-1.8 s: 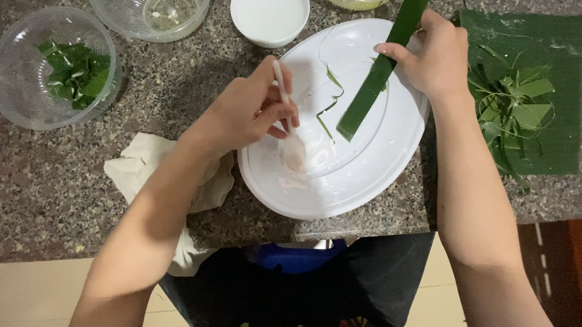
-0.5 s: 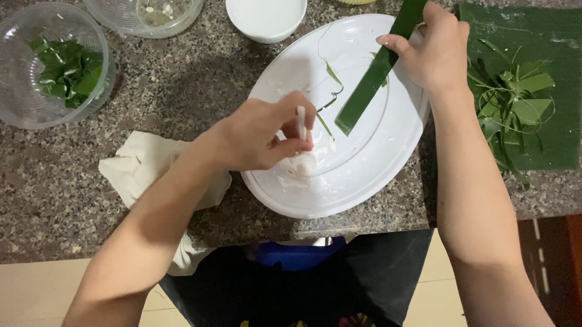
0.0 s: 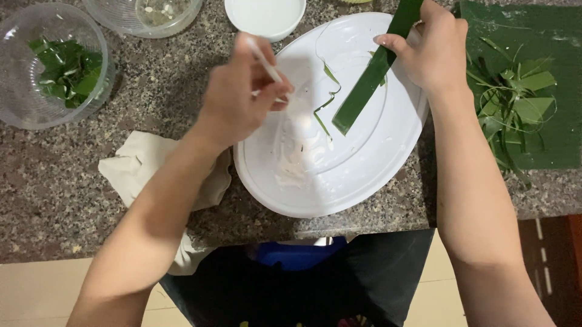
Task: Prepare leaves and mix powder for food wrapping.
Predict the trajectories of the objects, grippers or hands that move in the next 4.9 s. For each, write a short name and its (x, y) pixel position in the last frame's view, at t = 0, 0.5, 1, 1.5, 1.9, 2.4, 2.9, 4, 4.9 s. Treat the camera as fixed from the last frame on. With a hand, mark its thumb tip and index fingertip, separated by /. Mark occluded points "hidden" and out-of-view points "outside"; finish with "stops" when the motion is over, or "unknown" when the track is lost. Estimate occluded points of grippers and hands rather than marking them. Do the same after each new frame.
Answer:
white plastic spoon: (281, 87) (279, 118) (293, 97) (282, 116) (253, 86) (279, 120) (264, 48) (280, 104) (281, 118)
left hand: (289, 86)/(271, 62) (286, 126)/(279, 96) (303, 100)/(285, 78) (287, 125)/(280, 102) (257, 89)/(241, 62) (283, 131)/(278, 101) (278, 49)/(254, 34) (286, 106)/(275, 81) (283, 123)/(279, 98)

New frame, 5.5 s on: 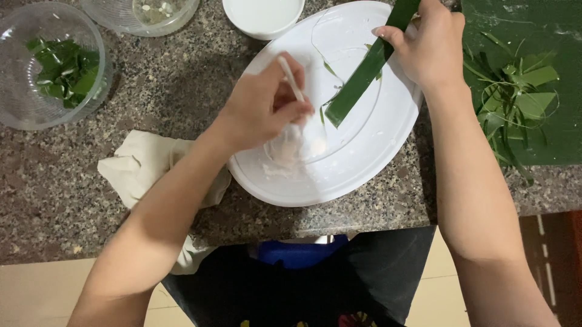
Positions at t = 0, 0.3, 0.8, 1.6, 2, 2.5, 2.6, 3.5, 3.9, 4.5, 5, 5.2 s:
white plastic spoon: (299, 98) (267, 100) (263, 108) (262, 81) (263, 104) (253, 57) (246, 82) (267, 101) (275, 92) (254, 86) (244, 53) (248, 61)
left hand: (307, 107)/(298, 85) (272, 102)/(265, 79) (267, 113)/(257, 97) (271, 87)/(256, 70) (268, 108)/(255, 92) (263, 55)/(246, 56) (253, 83)/(239, 69) (271, 105)/(258, 88) (283, 104)/(270, 85) (262, 93)/(247, 70) (258, 54)/(238, 44) (258, 57)/(237, 51)

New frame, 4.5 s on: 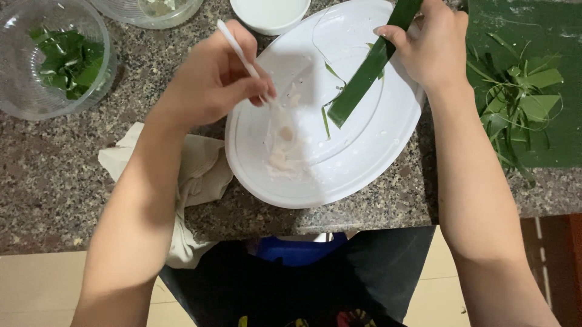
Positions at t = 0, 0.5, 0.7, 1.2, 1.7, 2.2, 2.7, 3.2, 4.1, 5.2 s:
white plastic spoon: (258, 82) (249, 49) (252, 58) (288, 114) (266, 110) (255, 108) (258, 108) (265, 108) (259, 113) (247, 101)
left hand: (266, 90)/(251, 66) (262, 50)/(243, 40) (262, 54)/(242, 48) (291, 128)/(282, 110) (272, 124)/(264, 102) (258, 122)/(249, 100) (258, 115)/(253, 107) (268, 112)/(269, 108) (260, 126)/(270, 120) (250, 109)/(244, 95)

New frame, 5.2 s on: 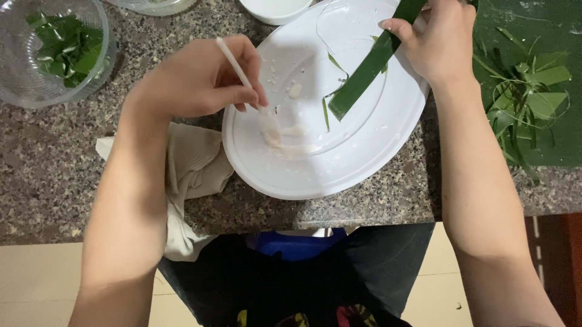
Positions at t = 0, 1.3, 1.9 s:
white plastic spoon: (251, 92) (266, 40) (270, 85)
left hand: (254, 100)/(248, 85) (272, 39)/(259, 31) (271, 82)/(264, 63)

